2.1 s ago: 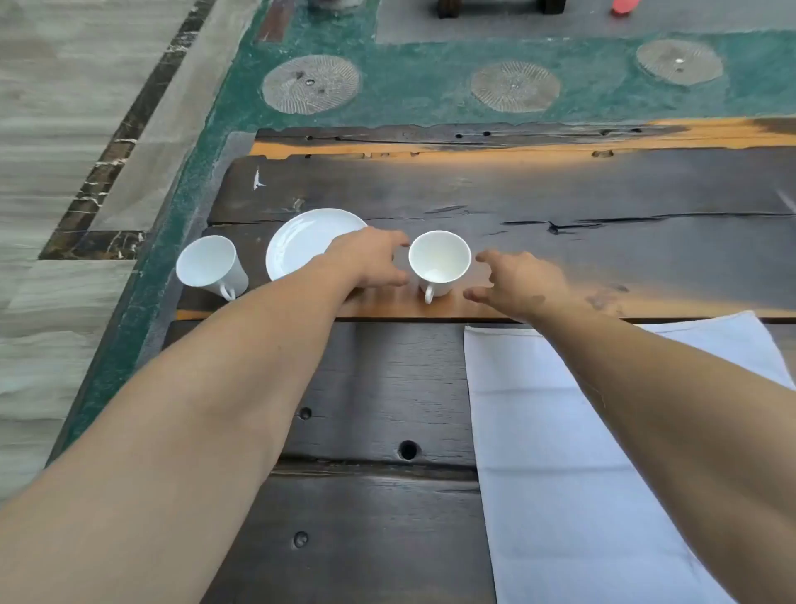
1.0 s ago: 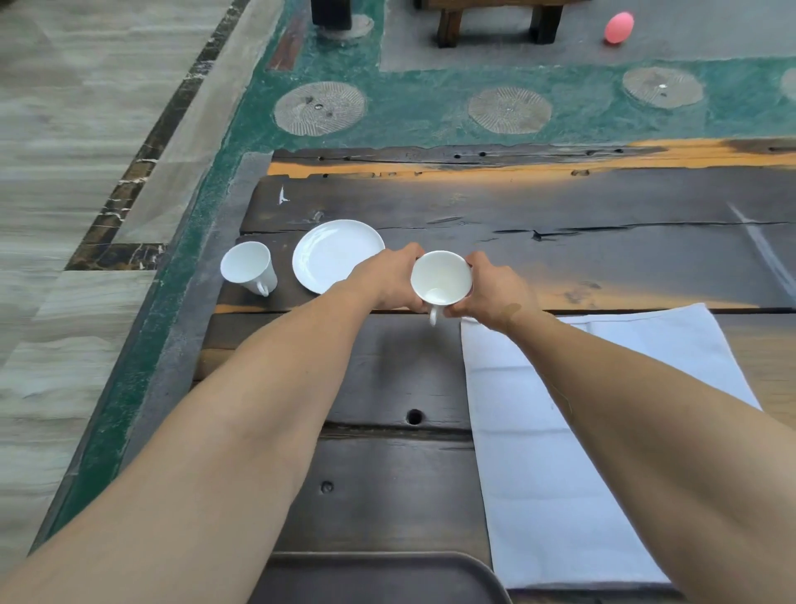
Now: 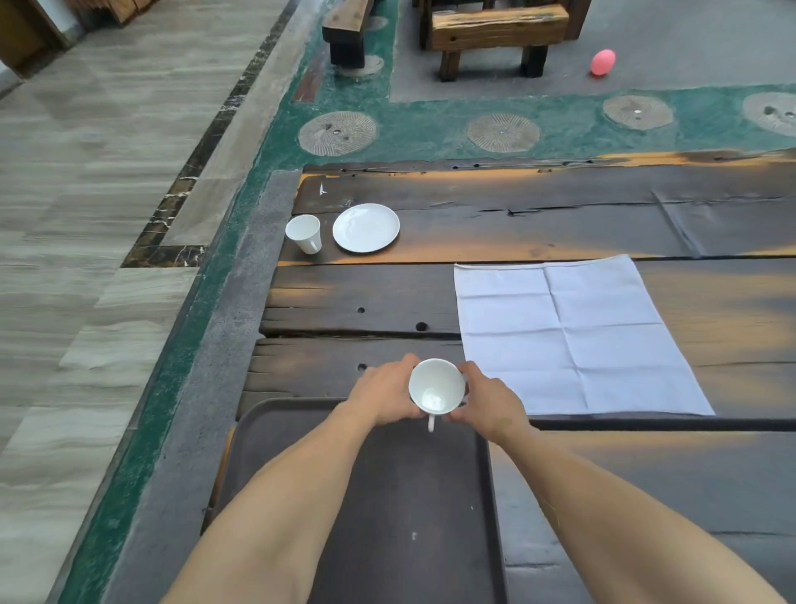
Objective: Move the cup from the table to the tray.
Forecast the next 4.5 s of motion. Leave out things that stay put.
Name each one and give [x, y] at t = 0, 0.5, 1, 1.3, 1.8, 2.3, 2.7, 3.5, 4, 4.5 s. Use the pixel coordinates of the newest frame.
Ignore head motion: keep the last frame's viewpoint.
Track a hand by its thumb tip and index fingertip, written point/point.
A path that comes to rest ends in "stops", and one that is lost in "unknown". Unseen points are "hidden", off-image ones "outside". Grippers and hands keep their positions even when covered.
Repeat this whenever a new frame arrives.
white cup with handle: [437, 387] [446, 438] stops
left hand: [433, 415]/[418, 375] [435, 461]/[420, 426] [436, 460]/[421, 427] [432, 461]/[416, 430] [401, 484]/[392, 463] [310, 505]/[308, 479] [227, 485]/[233, 460] [236, 410]/[239, 392] [253, 341]/[257, 328] [275, 275]/[275, 267]
right hand: [445, 417]/[456, 379] [454, 465]/[462, 422] [451, 462]/[461, 421] [457, 461]/[465, 427] [461, 489]/[476, 483] [369, 513]/[382, 501] [298, 479]/[311, 466] [307, 393]/[318, 383] [316, 320]/[326, 314] [326, 259]/[334, 251]

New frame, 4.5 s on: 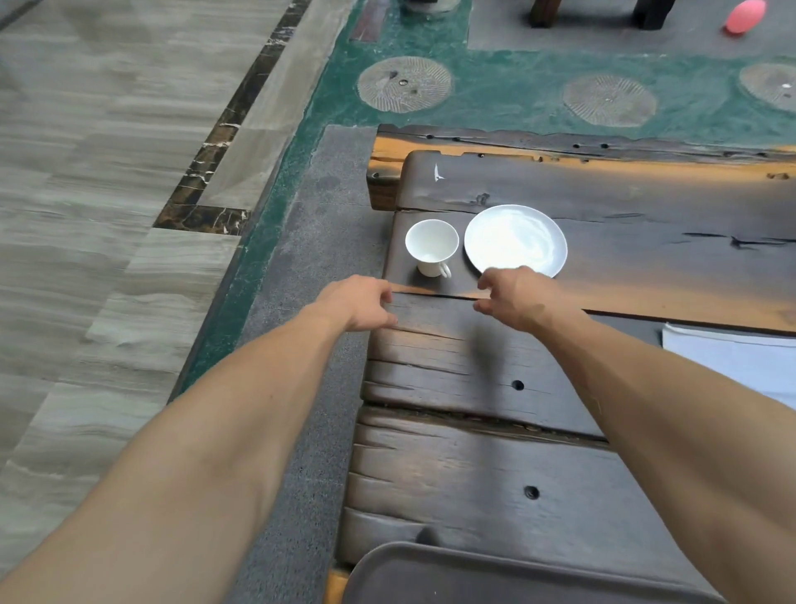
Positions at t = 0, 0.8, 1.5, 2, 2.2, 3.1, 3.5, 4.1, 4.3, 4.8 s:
white cup with handle: [432, 247] [434, 245] [447, 282] [457, 417] [448, 485] outside outside outside outside outside
left hand: [395, 319]/[389, 300] [432, 270]/[414, 230] [433, 318]/[430, 258] [441, 470]/[445, 379] [426, 549]/[438, 449] outside outside outside outside outside
right hand: [474, 300]/[480, 285] [445, 266]/[450, 226] [459, 317]/[477, 268] [463, 466]/[499, 405] [466, 548]/[495, 479] outside outside outside outside outside

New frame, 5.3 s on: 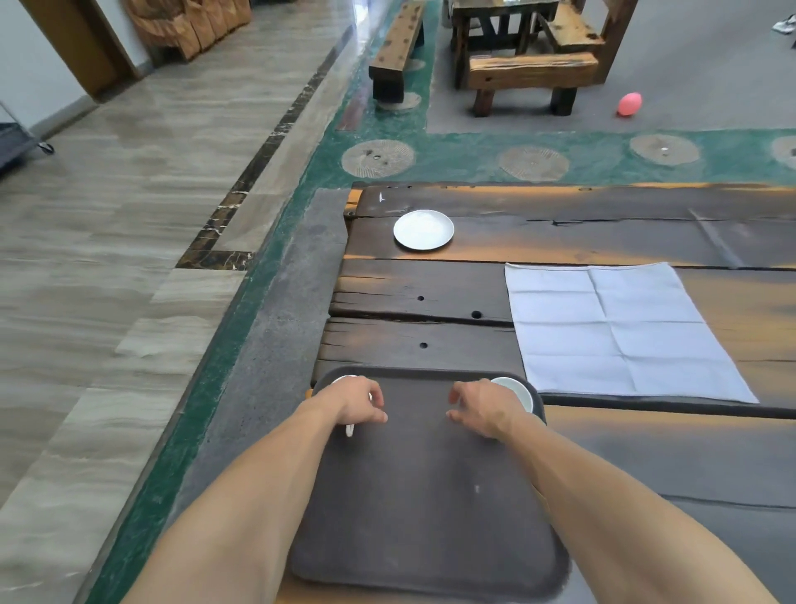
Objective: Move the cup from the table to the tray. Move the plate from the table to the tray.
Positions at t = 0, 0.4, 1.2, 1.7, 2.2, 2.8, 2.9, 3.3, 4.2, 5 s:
small white plate: [424, 230] [424, 230] [424, 230] [424, 230] [424, 230] [424, 230] [424, 228] [429, 224] [430, 280] [381, 460]
left hand: [386, 418]/[380, 408] [409, 391]/[403, 380] [381, 316]/[380, 309] [387, 273]/[384, 266] [394, 251]/[388, 232] [404, 250]/[398, 228] [404, 252]/[399, 225] [404, 250]/[402, 219] [395, 327]/[386, 271] [350, 534]/[325, 447]
right hand: [450, 407]/[453, 395] [482, 383]/[482, 374] [461, 314]/[464, 311] [458, 272]/[461, 267] [450, 247]/[456, 234] [442, 253]/[447, 228] [442, 252]/[446, 225] [447, 249]/[450, 219] [466, 323]/[462, 268] [431, 503]/[411, 444]

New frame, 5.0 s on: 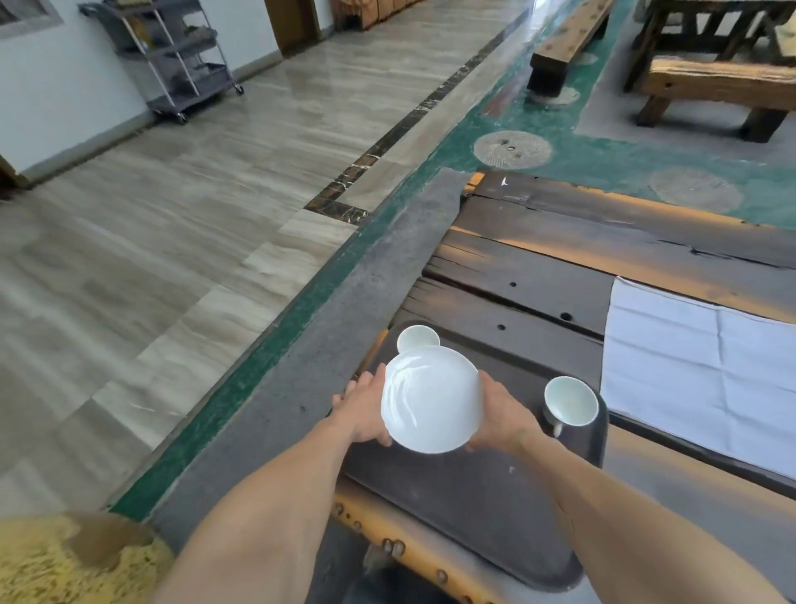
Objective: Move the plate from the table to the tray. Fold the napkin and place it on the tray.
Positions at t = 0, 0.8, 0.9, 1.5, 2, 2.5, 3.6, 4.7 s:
small white plate: [432, 399] [398, 433] [398, 432] [396, 432] [395, 433] [390, 425] stops
left hand: [387, 447]/[387, 373] [353, 450]/[363, 392] [355, 442]/[365, 390] [356, 435]/[366, 389] [352, 436]/[365, 389] [372, 426]/[385, 399] [623, 546]/[608, 517] [677, 482]/[665, 461]
right hand: [465, 449]/[463, 397] [417, 478]/[430, 428] [415, 475]/[430, 428] [403, 467]/[427, 434] [402, 473]/[427, 438] [432, 459]/[445, 450] outside/[725, 591] [776, 522]/[768, 509]

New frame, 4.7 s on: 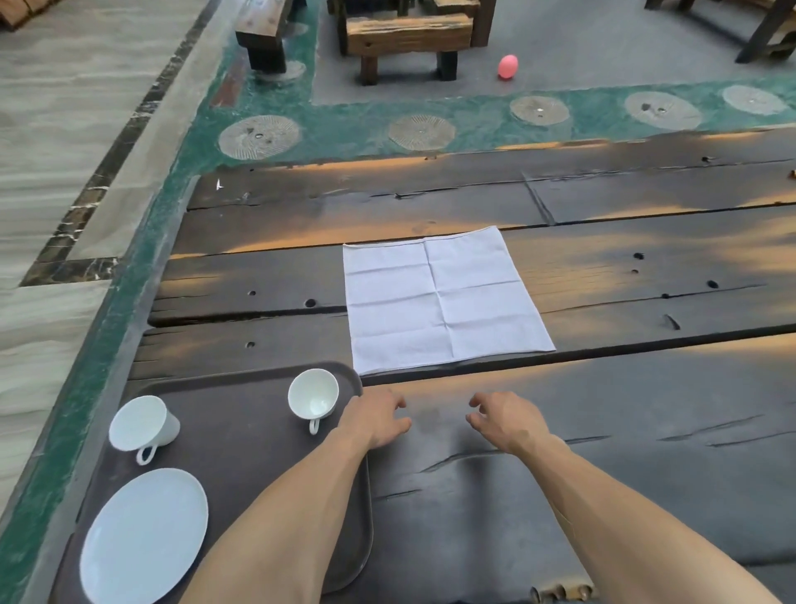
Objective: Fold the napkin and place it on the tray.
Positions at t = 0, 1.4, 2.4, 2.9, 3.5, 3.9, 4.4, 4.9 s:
white cloth napkin: [439, 295] [438, 301] [470, 352] [469, 345] [464, 335] [460, 333] [460, 338] [462, 327]
left hand: [408, 417]/[403, 400] [360, 369]/[372, 366] [387, 423]/[395, 419] [390, 374]/[387, 378] [377, 306]/[378, 309] [375, 286]/[376, 289] [375, 291]/[374, 292] [445, 321]/[438, 309]
right hand: [471, 407]/[472, 396] [542, 346]/[532, 346] [593, 410]/[588, 408] [582, 367]/[584, 367] [553, 295]/[552, 294] [535, 276]/[534, 277] [529, 279]/[530, 276] [481, 323]/[478, 307]

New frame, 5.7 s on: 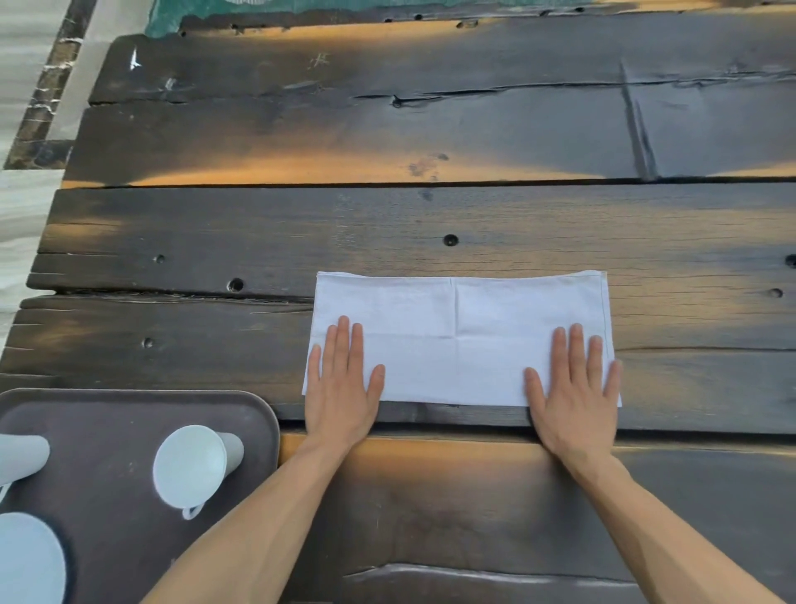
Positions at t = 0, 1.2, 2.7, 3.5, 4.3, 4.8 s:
white cloth napkin: [456, 339] [456, 339] [538, 341] stops
left hand: [372, 364]/[347, 327] [326, 312]/[319, 332] [630, 340]/[605, 348] [513, 332]/[510, 294] [489, 341]/[468, 296] [518, 373]/[503, 331]
right hand: [539, 371]/[572, 337] [596, 405]/[611, 364] [627, 418]/[640, 367] [528, 332]/[523, 294] [575, 339]/[586, 301] [538, 373]/[552, 331]

